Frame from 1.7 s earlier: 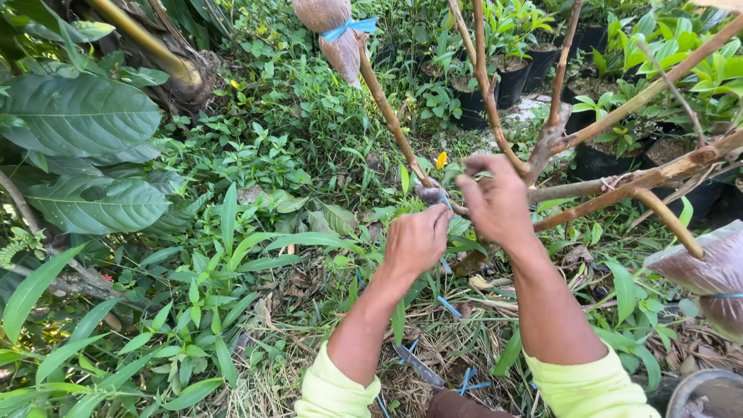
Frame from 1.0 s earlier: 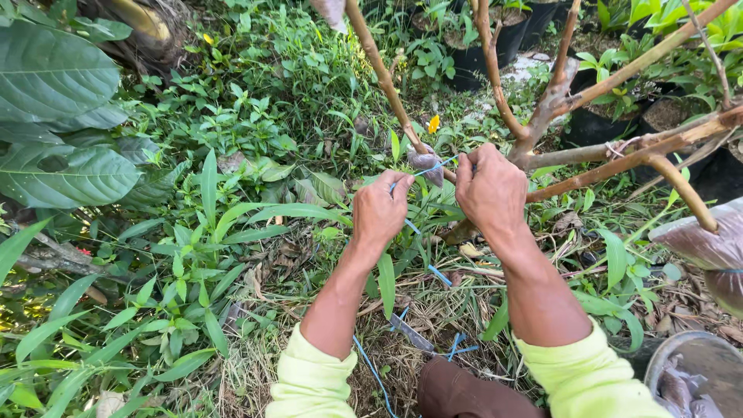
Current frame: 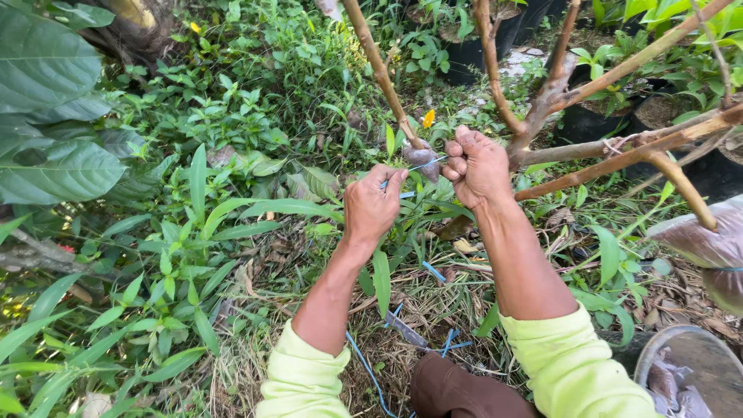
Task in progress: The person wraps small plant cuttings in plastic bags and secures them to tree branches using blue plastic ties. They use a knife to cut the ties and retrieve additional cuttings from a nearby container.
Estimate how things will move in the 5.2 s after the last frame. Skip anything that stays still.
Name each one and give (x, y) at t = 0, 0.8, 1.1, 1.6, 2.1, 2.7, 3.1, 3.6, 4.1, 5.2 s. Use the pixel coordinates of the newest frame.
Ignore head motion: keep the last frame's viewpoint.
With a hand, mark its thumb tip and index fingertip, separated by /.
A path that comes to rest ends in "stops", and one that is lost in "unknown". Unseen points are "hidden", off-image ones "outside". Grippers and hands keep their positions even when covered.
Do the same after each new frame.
blue plastic tie: (425, 164) (424, 178) (436, 165) (426, 168) (438, 157) (427, 164) (426, 164) (448, 155) (432, 162) (433, 166)
knife with wooden handle: (409, 333) (409, 333) (409, 333) (409, 333) (409, 333) (409, 333) (409, 333) (409, 333) (409, 333) (461, 244)
left hand: (401, 172)/(396, 173) (432, 181)/(427, 172) (426, 175)/(430, 161) (433, 171)/(437, 169) (406, 168)/(405, 171) (406, 161)/(391, 187) (396, 167)/(385, 192) (431, 162)/(417, 143) (425, 179)/(411, 163) (404, 186)/(402, 182)
right hand: (461, 127)/(460, 137) (438, 164)/(438, 159) (440, 157)/(439, 160) (441, 177)/(438, 174) (465, 144)/(469, 148) (458, 133)/(458, 141) (464, 129)/(462, 131) (464, 214)/(466, 206) (426, 311)/(430, 301) (468, 288)/(481, 262)

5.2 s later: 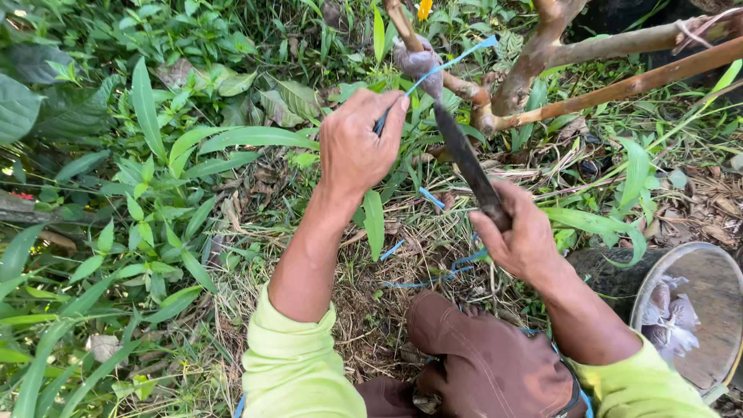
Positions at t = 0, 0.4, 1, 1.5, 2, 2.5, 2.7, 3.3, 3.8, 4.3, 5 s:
blue plastic tie: (441, 67) (448, 61) (448, 55) (482, 66) stops
knife with wooden handle: (471, 170) (470, 128) (444, 121) (624, 263) outside (675, 302) (718, 315) (687, 328) (684, 358) outside outside
bunch of small filled plastic bags: hidden hidden hidden hidden (694, 330) (694, 330) (694, 330) (639, 352) (630, 350) outside (713, 350)
left hand: (402, 100)/(400, 94) (407, 99)/(405, 93) (409, 102)/(407, 95) (417, 132)/(409, 108) (466, 181)/(465, 171) (502, 218)/(502, 208) (529, 250)/(523, 241) (653, 368)/(673, 320) (640, 359)/(610, 355) (610, 350)/(600, 346) (611, 345)/(593, 323)
right hand: (478, 219)/(495, 189) (496, 181)/(485, 152) (469, 159)/(460, 136) (517, 278)/(506, 264) (722, 352)/(725, 356) (670, 324)/(671, 320) (684, 336)/(698, 340) (642, 363)/(651, 355) (619, 383)/(636, 364) outside (678, 369)/(700, 367)

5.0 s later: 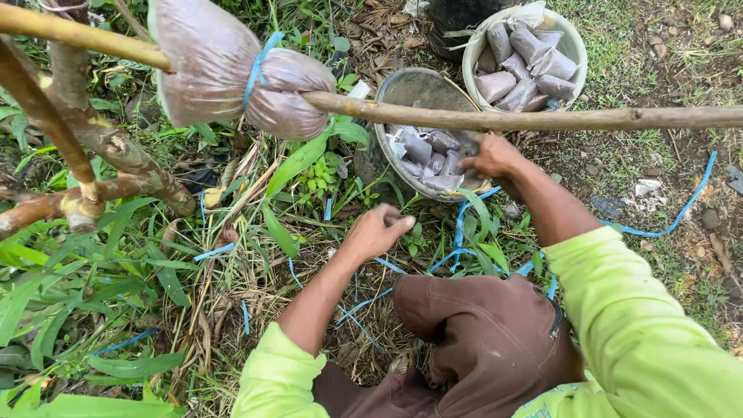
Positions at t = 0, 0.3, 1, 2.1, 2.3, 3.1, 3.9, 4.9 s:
knife with wooden handle: (530, 78) (521, 56) (599, 29) (402, 181) (389, 172) (347, 227) (295, 237) (246, 278)
bunch of small filled plastic bags: (443, 157) (410, 163) stops
small filled plastic bag: hidden hidden hidden (409, 209) (388, 211) (362, 282) (267, 293) (220, 312)
left hand: (412, 219)/(395, 212) (418, 198)/(402, 195) (409, 216)/(398, 216) (413, 224)/(411, 214) (392, 226)/(391, 213) (384, 286)/(370, 272) (209, 302)/(243, 269) (181, 311)/(176, 299)
right hand: (460, 170)/(469, 150) (514, 99)/(523, 86) (574, 36)/(581, 45) (414, 167)/(423, 151) (393, 187)/(397, 169) (359, 254)/(359, 249) (309, 261)/(291, 252) (296, 300)/(272, 290)

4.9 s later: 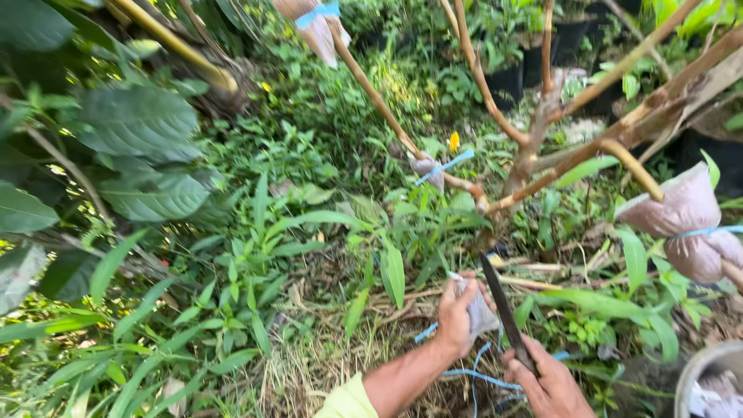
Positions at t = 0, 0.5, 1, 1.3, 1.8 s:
knife with wooden handle: (506, 316) (485, 302) (495, 298) (492, 310) (497, 317)
left hand: (471, 285)/(473, 279) (466, 280)/(476, 282) (446, 282)/(484, 289) (442, 280)/(472, 283) (431, 279)/(469, 281)
right hand: (511, 363)/(506, 339) (492, 329)/(498, 305) (493, 335)/(500, 311) (502, 353)/(506, 336) (514, 362)/(512, 339)

